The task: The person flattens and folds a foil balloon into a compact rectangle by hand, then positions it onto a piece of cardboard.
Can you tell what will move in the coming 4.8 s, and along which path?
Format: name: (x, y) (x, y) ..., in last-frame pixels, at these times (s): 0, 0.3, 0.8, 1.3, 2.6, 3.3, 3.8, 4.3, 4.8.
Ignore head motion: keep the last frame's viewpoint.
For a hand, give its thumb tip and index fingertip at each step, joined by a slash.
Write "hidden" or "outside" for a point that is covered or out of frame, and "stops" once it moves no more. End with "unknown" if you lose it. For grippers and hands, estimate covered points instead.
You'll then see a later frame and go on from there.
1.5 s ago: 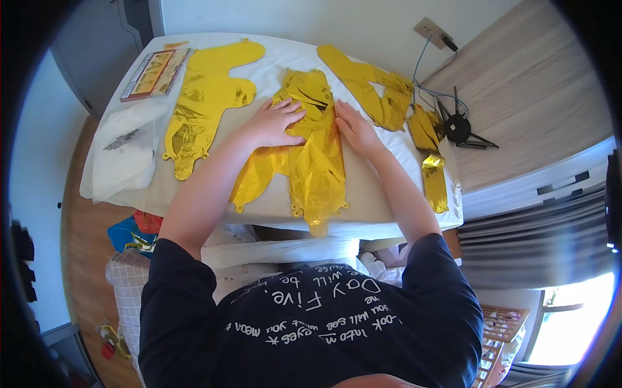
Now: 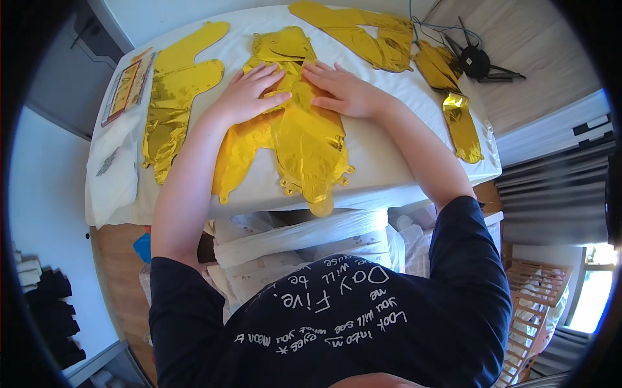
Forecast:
left hand: (289, 100)/(280, 70) (289, 108)/(282, 70) (290, 120)/(282, 69) (288, 121)/(284, 69) unknown
right hand: (313, 100)/(304, 70) (308, 107)/(302, 73) (305, 110)/(298, 77) (312, 76)/(309, 53) (293, 78)/(308, 50) (298, 69)/(311, 43) (338, 121)/(329, 110) (333, 123)/(324, 109) (338, 120)/(323, 107)

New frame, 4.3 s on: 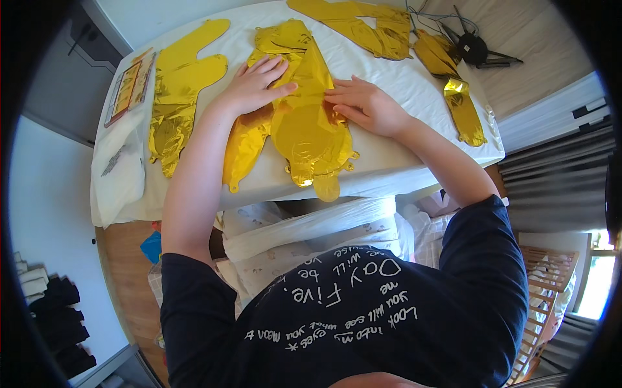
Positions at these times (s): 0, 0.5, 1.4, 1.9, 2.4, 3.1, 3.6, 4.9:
gold foil letter balloon: (304, 107) (303, 106) (301, 107) (300, 106) (300, 107) (292, 106) (289, 109) (294, 94)
right hand: (338, 111)/(328, 98) (342, 108)/(327, 96) (324, 84)/(317, 63) (301, 66)/(310, 43) (290, 73)/(305, 43) (282, 77)/(294, 43) (282, 76)/(294, 43) (293, 72)/(290, 46)

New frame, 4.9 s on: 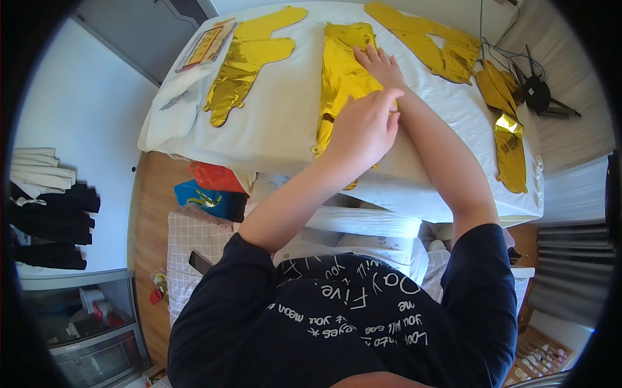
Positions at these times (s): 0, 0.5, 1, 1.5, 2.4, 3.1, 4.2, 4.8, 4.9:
gold foil letter balloon: (347, 89) (349, 101) (352, 101) (356, 100) (356, 101) (355, 100) (352, 98) (352, 93) (352, 93)
left hand: (390, 113)/(395, 93) (323, 84)/(326, 60) (333, 100)/(336, 64) (334, 87)/(333, 48) (332, 100)/(340, 69) stops
right hand: (355, 71)/(357, 47) (352, 69)/(355, 47) (352, 74)/(354, 49) (362, 72)/(357, 50) (354, 72)/(357, 47) (366, 44)/(364, 38) (332, 124)/(324, 118) (331, 139)/(322, 133) (332, 137)/(321, 130)

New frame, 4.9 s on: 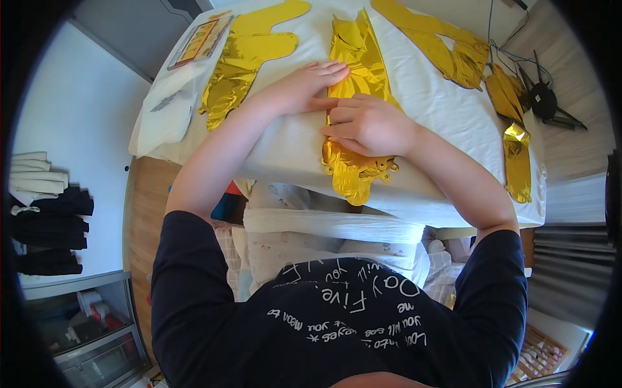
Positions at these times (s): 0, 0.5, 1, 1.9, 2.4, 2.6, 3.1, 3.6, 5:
left hand: (333, 101)/(350, 71) (332, 98)/(349, 69) (336, 103)/(350, 70) (346, 116)/(350, 68) unknown
right hand: (340, 143)/(329, 136) (344, 133)/(332, 125) (345, 139)/(336, 129) (348, 159)/(333, 143) (353, 166)/(333, 147) (349, 161)/(334, 143) (344, 132)/(331, 126) (336, 144)/(327, 131) (332, 142)/(326, 135)

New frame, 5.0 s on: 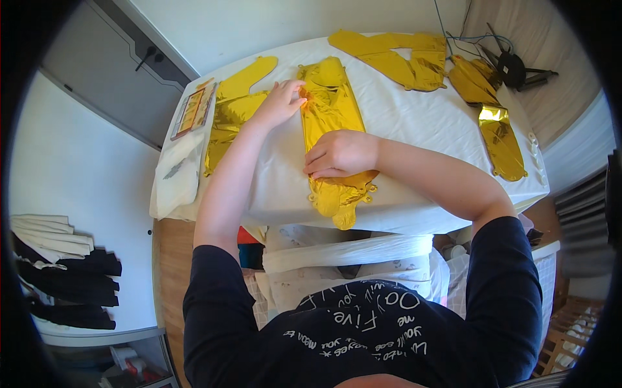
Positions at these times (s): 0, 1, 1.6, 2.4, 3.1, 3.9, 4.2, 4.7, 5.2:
gold foil letter balloon: (335, 132) (342, 136) (346, 138) (342, 143) stops
left hand: (304, 99)/(304, 84) (343, 136)/(344, 107) (346, 136)/(347, 105) unknown
right hand: (318, 180)/(312, 175) (355, 98)/(353, 92) (355, 99)/(352, 91) (365, 117)/(352, 101) (368, 152)/(384, 142) (381, 159)/(384, 128) (361, 159)/(360, 129) (366, 149)/(358, 132) (369, 151)/(367, 140)

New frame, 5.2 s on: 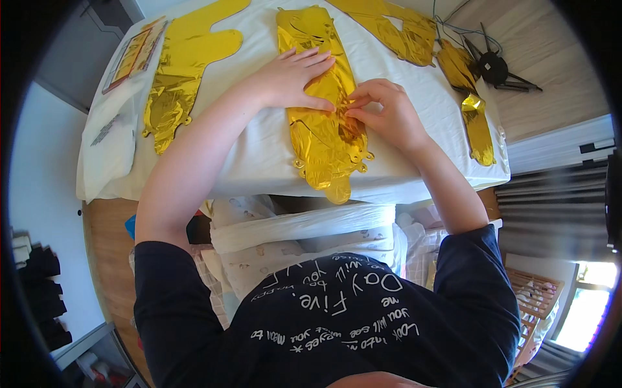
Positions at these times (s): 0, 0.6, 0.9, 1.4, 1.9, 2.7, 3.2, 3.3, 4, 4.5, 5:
gold foil letter balloon: (322, 100) (321, 99) (321, 99) (322, 98) (322, 100) (320, 100) (319, 99) (321, 100) (332, 133) stops
right hand: (355, 113)/(354, 101) (361, 142)/(354, 104) (363, 149)/(354, 105) (351, 99)/(348, 83) (359, 95)/(353, 80) (359, 114)/(353, 101) (362, 116)/(348, 108) (365, 118)/(350, 111) (376, 185)/(360, 168) (373, 177)/(361, 166) (374, 176)/(361, 166)

